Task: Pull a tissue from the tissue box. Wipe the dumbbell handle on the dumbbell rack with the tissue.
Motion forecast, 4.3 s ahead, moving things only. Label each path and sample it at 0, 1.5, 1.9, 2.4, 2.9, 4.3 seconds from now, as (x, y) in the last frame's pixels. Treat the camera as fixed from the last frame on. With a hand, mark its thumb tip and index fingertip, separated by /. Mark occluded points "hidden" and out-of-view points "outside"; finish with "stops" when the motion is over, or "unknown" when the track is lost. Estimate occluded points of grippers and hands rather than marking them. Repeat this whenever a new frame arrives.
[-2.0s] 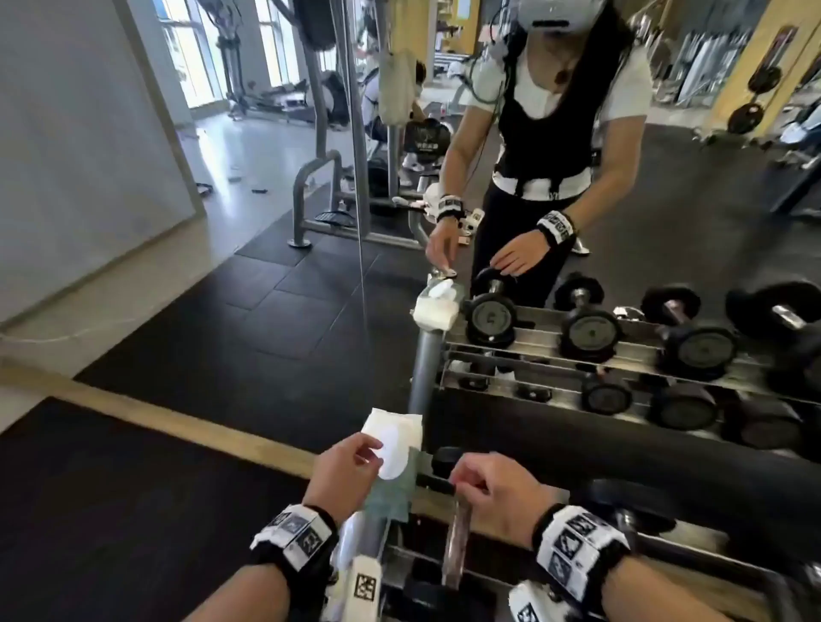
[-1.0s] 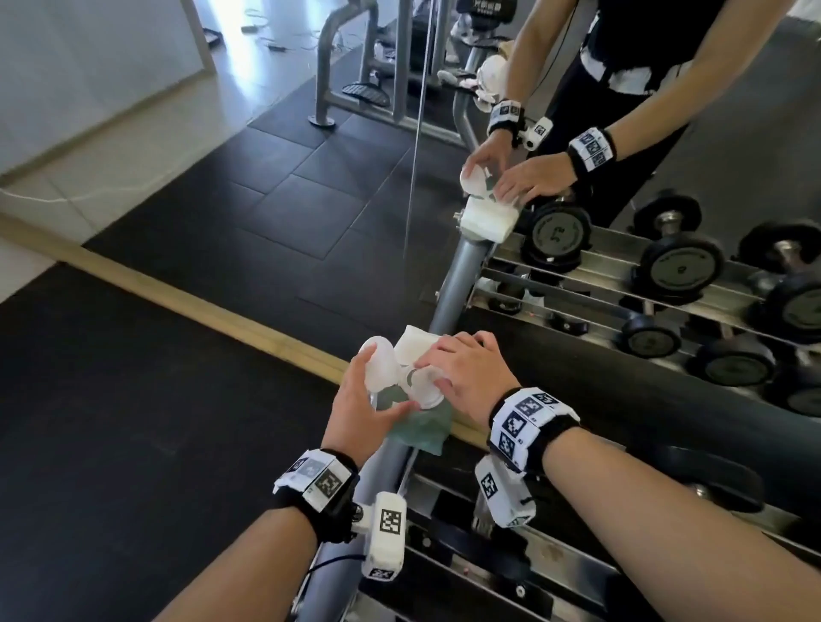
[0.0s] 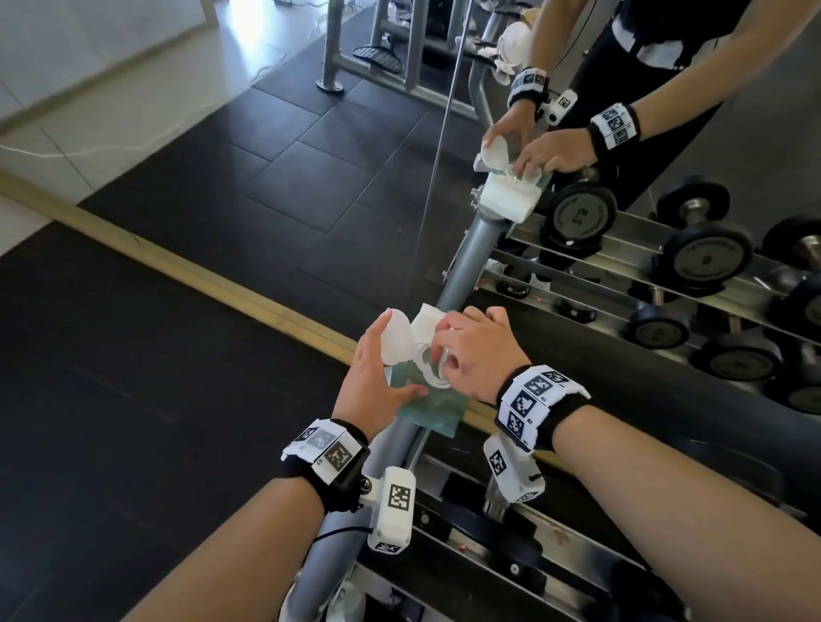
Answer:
white tissue: hidden (521, 322) (581, 453) (516, 474) (505, 462) (564, 468)
left hand: (425, 390)/(386, 315) (417, 374)/(400, 316) (562, 453)/(567, 420) (500, 386)/(502, 409) (493, 517)/(489, 439) (500, 516)/(480, 487)
right hand: (445, 359)/(436, 357) (583, 284)/(583, 289) (641, 397)/(640, 405) (521, 513)/(552, 445) (529, 494)/(529, 451) (581, 455)/(598, 457)

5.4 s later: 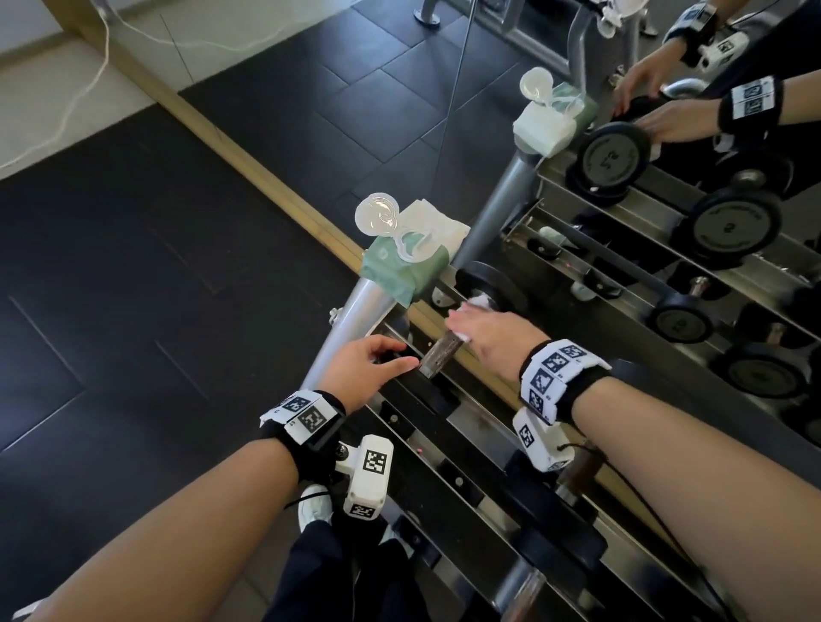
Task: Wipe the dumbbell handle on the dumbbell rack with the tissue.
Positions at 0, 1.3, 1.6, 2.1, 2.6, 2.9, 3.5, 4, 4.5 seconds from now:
white tissue: (470, 315) (447, 315) (455, 333) (435, 350) (434, 337) (428, 346) (427, 341) (442, 352) (503, 347)
left hand: (416, 361)/(406, 350) (411, 371)/(390, 342) (411, 372)/(391, 345) (410, 372)/(391, 345) (409, 370)/(392, 345) (410, 371)/(393, 347) (411, 371)/(393, 347) (412, 370)/(391, 338) (414, 370)/(396, 333)
right hand: (477, 339)/(443, 316) (468, 323)/(447, 312) (470, 340)/(448, 335) (456, 358)/(428, 357) (453, 344)/(431, 343) (451, 378)/(410, 355) (471, 374)/(425, 337) (461, 366)/(442, 355) (519, 350)/(517, 332)

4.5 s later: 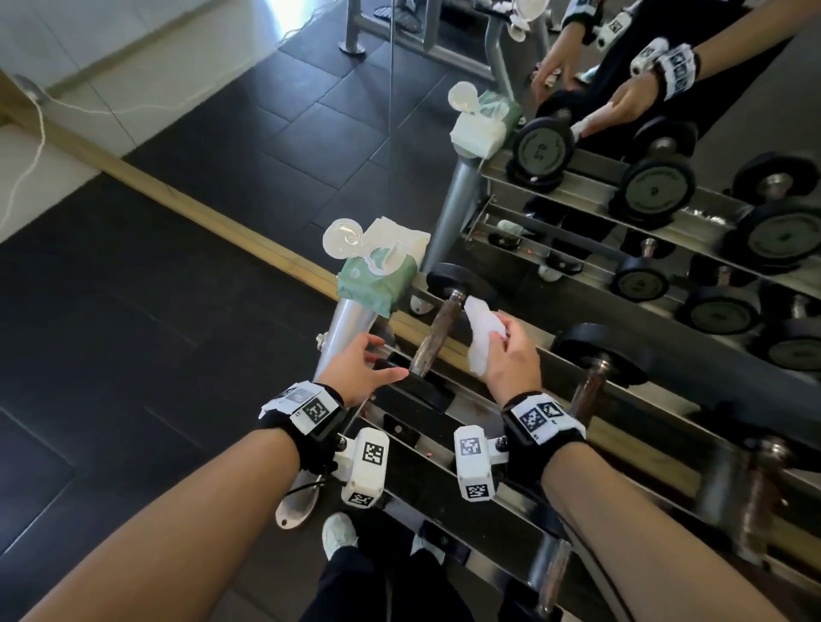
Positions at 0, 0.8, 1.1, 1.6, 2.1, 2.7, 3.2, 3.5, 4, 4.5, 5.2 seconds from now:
white tissue: (481, 333) (473, 342) (453, 324) (473, 354) (455, 337) (444, 352) (442, 354) (449, 342) (459, 339) (451, 349) (451, 336)
right hand: (496, 333)/(491, 317) (488, 340)/(477, 319) (454, 341)/(450, 311) (487, 354)/(477, 328) (462, 329)/(463, 312) (448, 349)/(447, 327) (444, 354)/(437, 332) (456, 339)/(450, 317) (467, 339)/(469, 322) (455, 366)/(455, 326) (457, 343)/(454, 315)

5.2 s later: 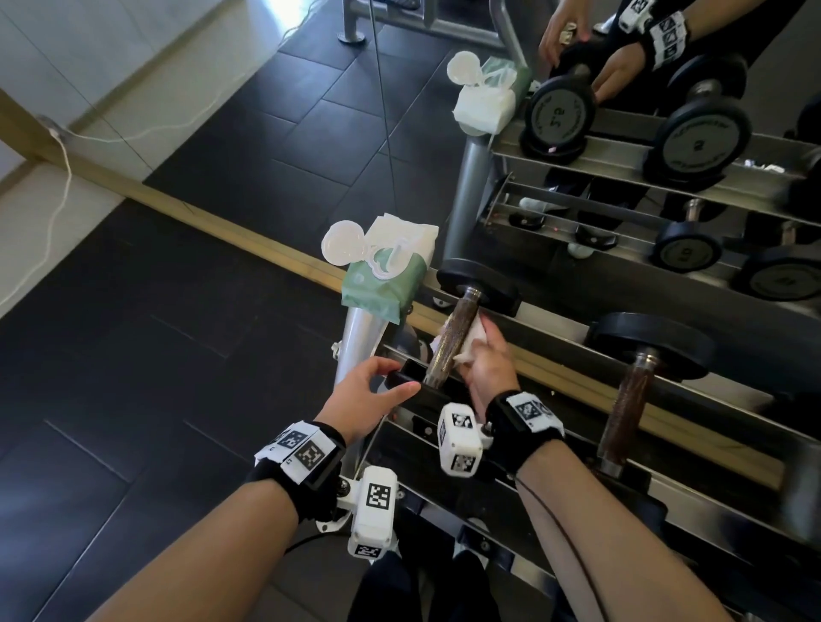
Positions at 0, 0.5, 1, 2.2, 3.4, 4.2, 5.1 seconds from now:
white tissue: (467, 339) (476, 334) (466, 351) (461, 378) (445, 361) (444, 325) (419, 341)
right hand: (474, 346)/(469, 316) (474, 348)/(470, 314) (468, 363)/(461, 327) (469, 381)/(449, 369) (450, 378)/(430, 365) (455, 335)/(436, 325) (430, 324)/(418, 328)

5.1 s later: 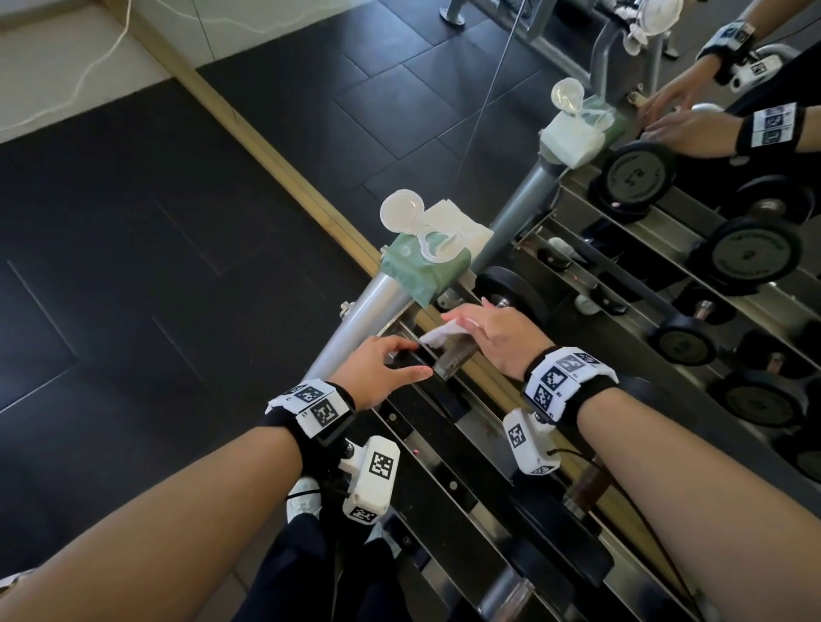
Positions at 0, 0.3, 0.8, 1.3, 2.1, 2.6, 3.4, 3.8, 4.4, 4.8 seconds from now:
white tissue: (445, 332) (447, 316) (459, 341) (455, 327) (469, 342) (494, 326) (448, 362) (559, 410) (627, 448) (604, 458)
left hand: (430, 372)/(421, 350) (429, 374)/(418, 350) (431, 373)/(421, 348) (430, 372)/(418, 347) (434, 374)/(418, 346) (432, 375)/(420, 347) (433, 375)/(421, 354) (471, 375)/(461, 341) (583, 525)/(550, 462) (578, 524)/(550, 476)
right hand: (462, 321)/(447, 320) (475, 319)/(452, 309) (469, 347)/(453, 349) (474, 335)/(454, 326) (494, 362)/(459, 332) (518, 318)/(506, 307) (454, 372)/(442, 372) (567, 397)/(551, 394) (643, 474)/(628, 452) (620, 496)/(591, 461)

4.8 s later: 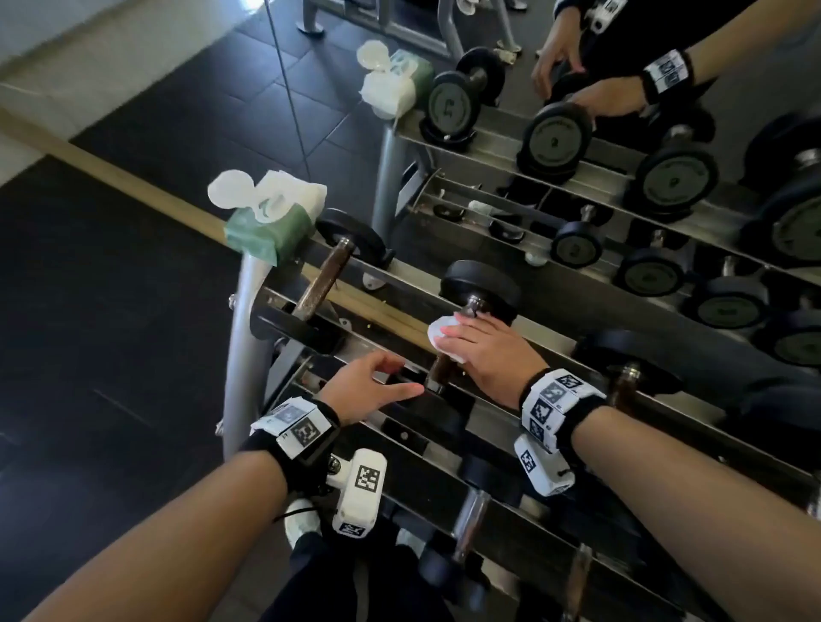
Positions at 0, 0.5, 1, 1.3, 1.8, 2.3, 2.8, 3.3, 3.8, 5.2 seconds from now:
white tissue: (444, 335) (445, 357) (440, 356) (451, 320) (455, 318) (459, 315) (453, 342) (527, 357) (477, 342) (480, 382)
right hand: (464, 360)/(435, 341) (465, 370)/(442, 370) (459, 389)/(423, 376) (476, 339)/(444, 332) (495, 348)/(450, 312) (496, 353)/(458, 310) (485, 370)/(453, 325) (543, 354)/(533, 338) (464, 363)/(455, 336) (487, 361)/(473, 356)

